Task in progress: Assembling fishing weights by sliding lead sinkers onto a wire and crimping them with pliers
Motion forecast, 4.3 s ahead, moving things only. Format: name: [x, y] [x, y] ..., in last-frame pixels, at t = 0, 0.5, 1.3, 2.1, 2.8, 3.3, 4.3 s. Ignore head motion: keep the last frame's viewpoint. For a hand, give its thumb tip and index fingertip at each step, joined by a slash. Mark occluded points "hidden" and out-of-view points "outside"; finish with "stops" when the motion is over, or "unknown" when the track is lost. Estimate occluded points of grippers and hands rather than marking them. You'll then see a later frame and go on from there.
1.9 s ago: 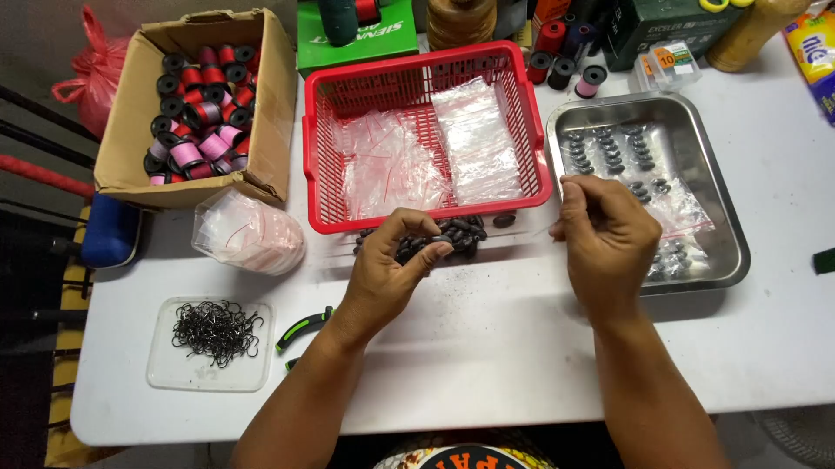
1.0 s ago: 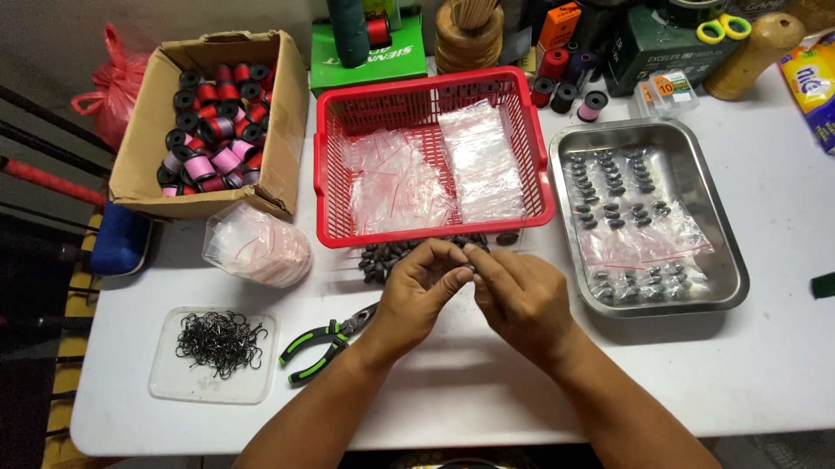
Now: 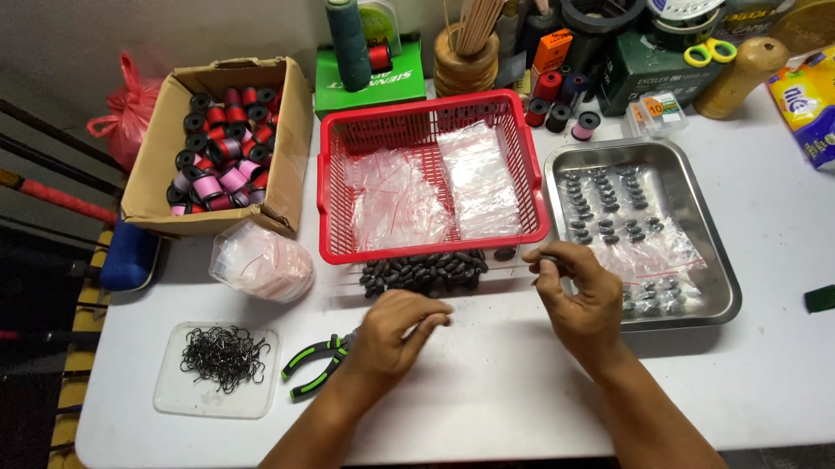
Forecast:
green and black needle-nose pliers: [335, 349] [344, 357] [444, 335] [457, 322] [446, 316] [455, 310] [461, 306]
dark oval lead sinker: [549, 259] [559, 247] [571, 250] [549, 264] [528, 276] [543, 265] [500, 301]
left hand: [442, 318]/[449, 316] [367, 357]/[349, 321] [472, 335]/[447, 301] [455, 322]/[457, 282] [453, 323]/[445, 291] [454, 322]/[449, 294] [456, 322]/[452, 299]
right hand: [542, 265]/[536, 253] [557, 252]/[550, 233] [572, 249]/[566, 239] [476, 320]/[472, 322] [526, 277]/[524, 267] [551, 264]/[538, 259] [505, 302]/[490, 297]

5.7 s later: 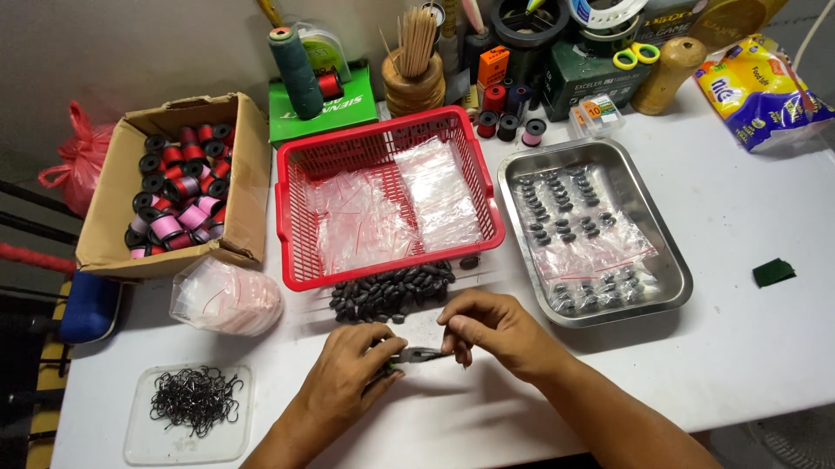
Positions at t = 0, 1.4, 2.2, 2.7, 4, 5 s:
dark oval lead sinker: [450, 322] [440, 330] [453, 299] [451, 293] hidden hidden
left hand: [402, 374]/[403, 342] [392, 364]/[398, 339] [389, 366]/[393, 340] [390, 370]/[392, 346] [397, 363]/[392, 350] [399, 352]/[393, 343]
right hand: [451, 324]/[440, 324] [441, 331]/[428, 335] [456, 305]/[447, 292] [450, 301]/[447, 293] [419, 341]/[421, 344] [422, 332]/[421, 332]

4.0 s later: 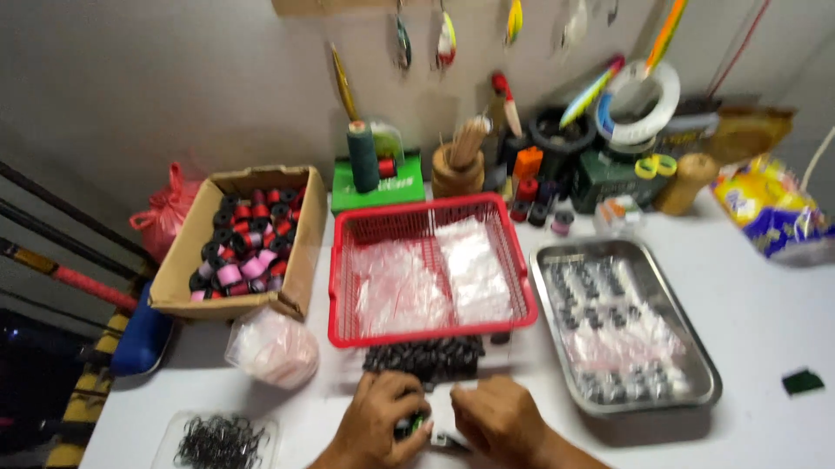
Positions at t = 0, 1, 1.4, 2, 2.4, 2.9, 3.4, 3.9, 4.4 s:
dark oval lead sinker: hidden hidden hidden hidden hidden hidden [489, 359] [442, 425] hidden
left hand: [431, 426]/[426, 413] [432, 416]/[426, 406] [432, 415]/[429, 406] [431, 417]/[427, 407] [434, 415]/[426, 408] [435, 413]/[427, 407] [414, 395]/[418, 387] [419, 406]/[415, 400] [421, 404]/[416, 400]
right hand: [457, 405]/[458, 408] [461, 397]/[459, 397] [460, 394]/[457, 389] [469, 383]/[466, 382] [463, 384]/[460, 382] [474, 380]/[468, 377] [490, 359]/[485, 346] [447, 428]/[436, 419] [443, 424]/[439, 422]

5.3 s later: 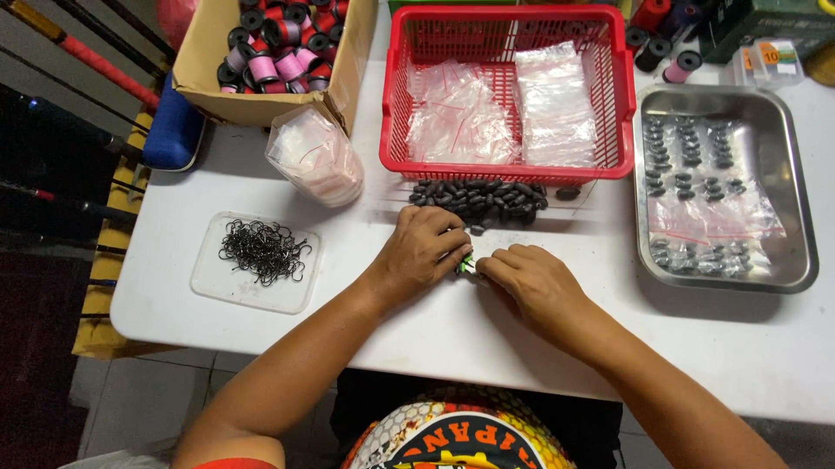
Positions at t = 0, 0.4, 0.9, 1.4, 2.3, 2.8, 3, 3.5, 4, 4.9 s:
right hand: [490, 273]/[483, 272] [484, 266]/[478, 262] [484, 271]/[478, 265] [481, 266]/[472, 261] [496, 268]/[487, 252] [499, 272]/[486, 264] [498, 274]/[490, 258] [492, 266]/[480, 262] [500, 274]/[488, 277] [503, 276]/[488, 278]

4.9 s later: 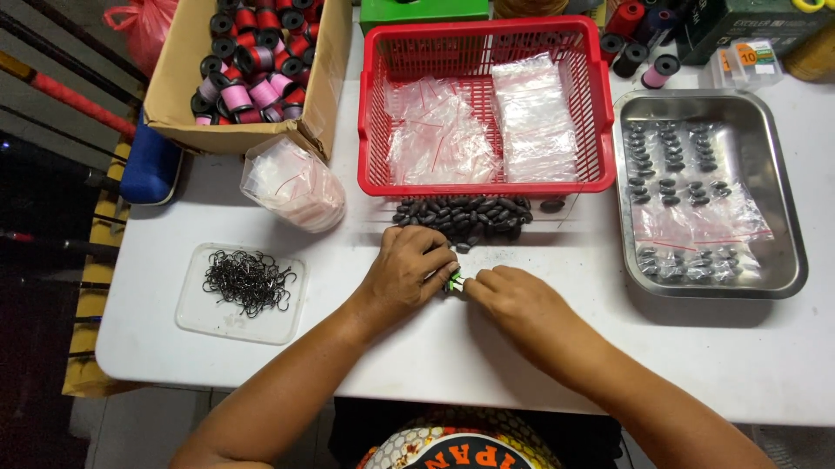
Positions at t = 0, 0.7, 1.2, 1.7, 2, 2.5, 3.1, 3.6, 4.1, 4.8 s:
left hand: [456, 265]/[449, 266] [457, 266]/[450, 268] [457, 265]/[449, 265] [458, 264]/[448, 265] [457, 265]/[448, 266] [457, 266]/[448, 265] [456, 266]/[447, 265] [455, 266]/[447, 264] [505, 258]/[509, 220] [539, 262]/[540, 213]
right hand: [491, 295]/[476, 297] [472, 288]/[470, 294] [476, 287]/[474, 289] [477, 290]/[473, 290] [478, 288]/[471, 287] [467, 282]/[463, 281] [467, 283]/[463, 280] [482, 294]/[478, 292] [543, 213]/[528, 214] [544, 210]/[526, 210]

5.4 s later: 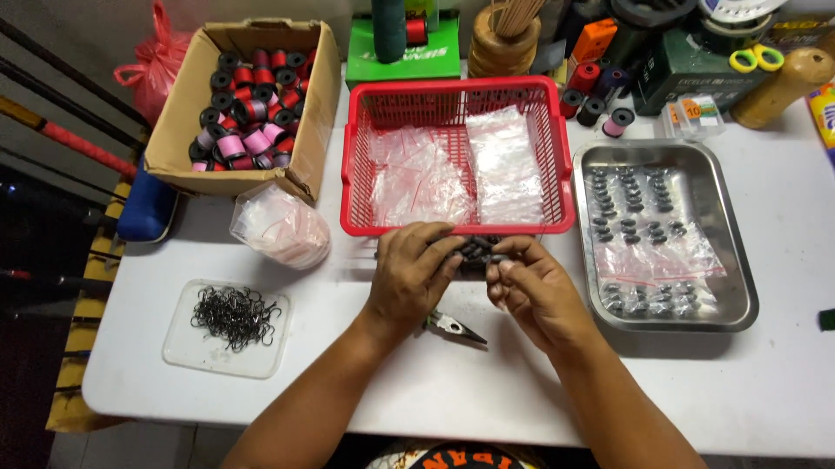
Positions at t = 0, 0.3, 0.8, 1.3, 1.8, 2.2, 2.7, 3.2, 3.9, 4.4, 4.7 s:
dark oval lead sinker: [500, 259] [488, 282] hidden hidden hidden hidden hidden hidden [503, 252] [470, 274] [470, 277]
left hand: [460, 260]/[463, 239] [446, 266]/[451, 254] [436, 287]/[422, 291] [438, 286]/[421, 291] [440, 286]/[422, 292] [439, 286]/[422, 293] [440, 286]/[423, 293] [438, 287]/[422, 291] [439, 287]/[434, 273] [467, 319]/[466, 276] [455, 311]/[457, 281]
right hand: [502, 265]/[498, 248] [488, 283]/[480, 263] [450, 323]/[441, 322] [457, 330]/[448, 330] [450, 322]/[441, 323] [464, 332]/[459, 337] [451, 325]/[444, 325] [458, 336]/[450, 339] [509, 257]/[500, 243] [477, 275]/[467, 272] [478, 275]/[470, 267]

